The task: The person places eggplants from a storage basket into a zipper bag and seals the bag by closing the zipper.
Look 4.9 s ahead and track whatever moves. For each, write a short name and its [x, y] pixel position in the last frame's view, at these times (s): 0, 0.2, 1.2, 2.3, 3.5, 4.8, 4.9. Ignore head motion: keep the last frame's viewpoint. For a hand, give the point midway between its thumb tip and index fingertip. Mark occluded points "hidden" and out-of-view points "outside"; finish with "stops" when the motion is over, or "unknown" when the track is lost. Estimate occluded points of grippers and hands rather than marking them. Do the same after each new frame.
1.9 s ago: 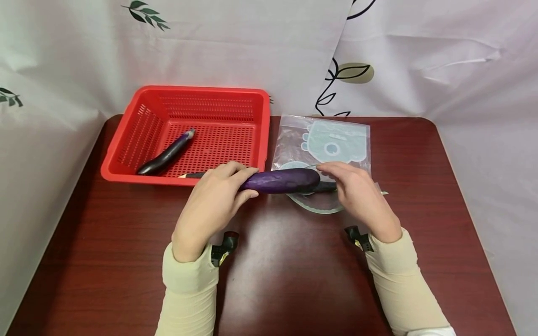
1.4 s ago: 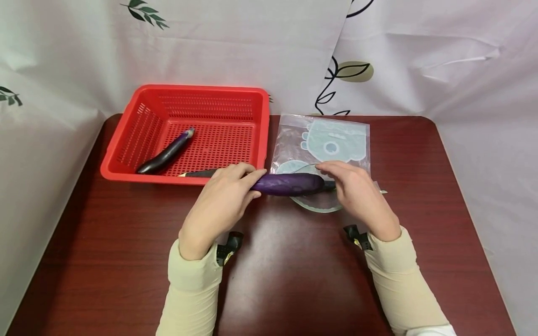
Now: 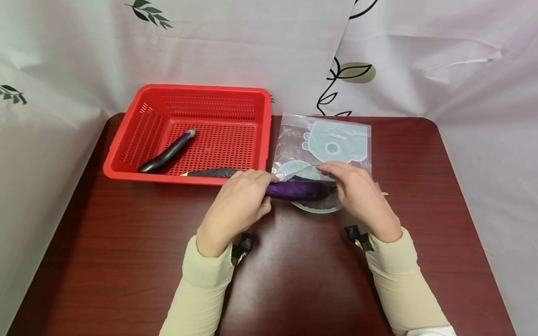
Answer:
purple eggplant with yellow-green stem: [290, 190] [290, 190] [294, 189] [297, 193] [305, 194] [313, 193] [313, 193]
left hand: [266, 190] [266, 190] [274, 191] [275, 195] [283, 195] [300, 194] [299, 194]

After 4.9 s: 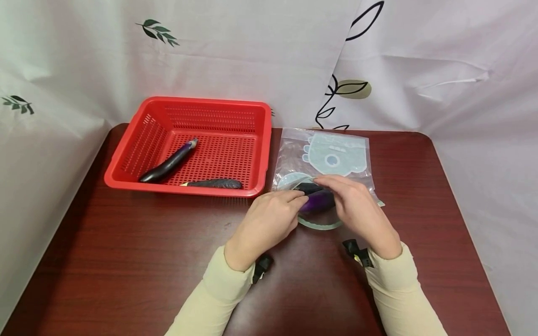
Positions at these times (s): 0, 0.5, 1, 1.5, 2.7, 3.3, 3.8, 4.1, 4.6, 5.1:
purple eggplant with yellow-green stem: [312, 203] [316, 202] [319, 200] [322, 199] stops
left hand: [298, 203] [304, 205] [309, 206] [310, 205] [311, 205] [307, 204] [312, 206] [316, 208] [318, 210] [312, 208]

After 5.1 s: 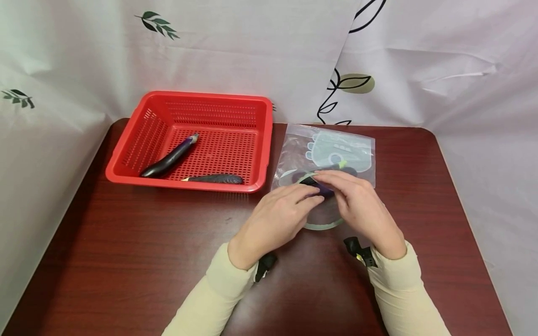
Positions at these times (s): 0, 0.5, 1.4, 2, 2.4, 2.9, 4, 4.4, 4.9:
left hand: [313, 204] [305, 200] [282, 186] [257, 173] [240, 164] [221, 156] [186, 141] [172, 129] [171, 122]

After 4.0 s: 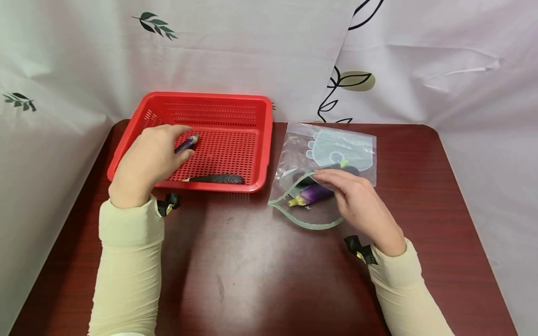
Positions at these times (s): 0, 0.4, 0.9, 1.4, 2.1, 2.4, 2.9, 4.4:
left hand: [185, 141] [172, 130] [170, 122] [169, 125] [166, 146] [164, 155] [161, 163] [158, 157]

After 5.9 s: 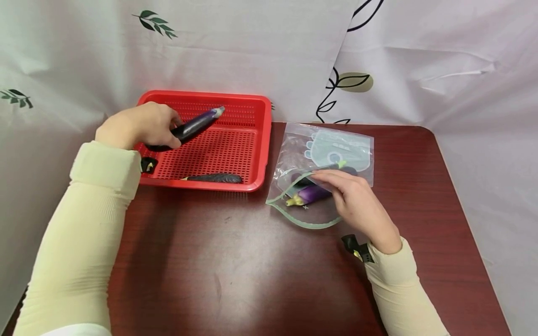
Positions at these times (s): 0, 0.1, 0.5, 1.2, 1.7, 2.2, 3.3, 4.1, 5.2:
dark slender eggplant with gray stem: [186, 132] [189, 131] [198, 131] [214, 143] [223, 155] [239, 173] [266, 203] [280, 206] [294, 208]
left hand: [173, 134] [175, 134] [180, 139] [192, 149] [202, 163] [218, 180] [241, 208] [257, 214] [274, 216]

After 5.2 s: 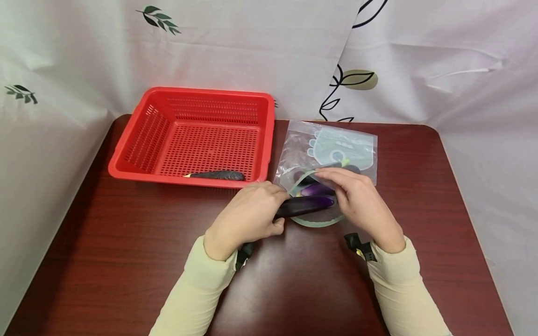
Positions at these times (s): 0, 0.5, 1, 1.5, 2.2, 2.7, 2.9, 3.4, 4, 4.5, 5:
dark slender eggplant with gray stem: [297, 206] [301, 207] [309, 206] [312, 205] [316, 203] [319, 201] [318, 200] [320, 198] [322, 194] [324, 190] [324, 188]
left hand: [276, 214] [279, 217] [287, 216] [293, 213] [294, 207] [295, 204] [295, 202] [296, 202] [298, 200] [302, 195] [301, 193]

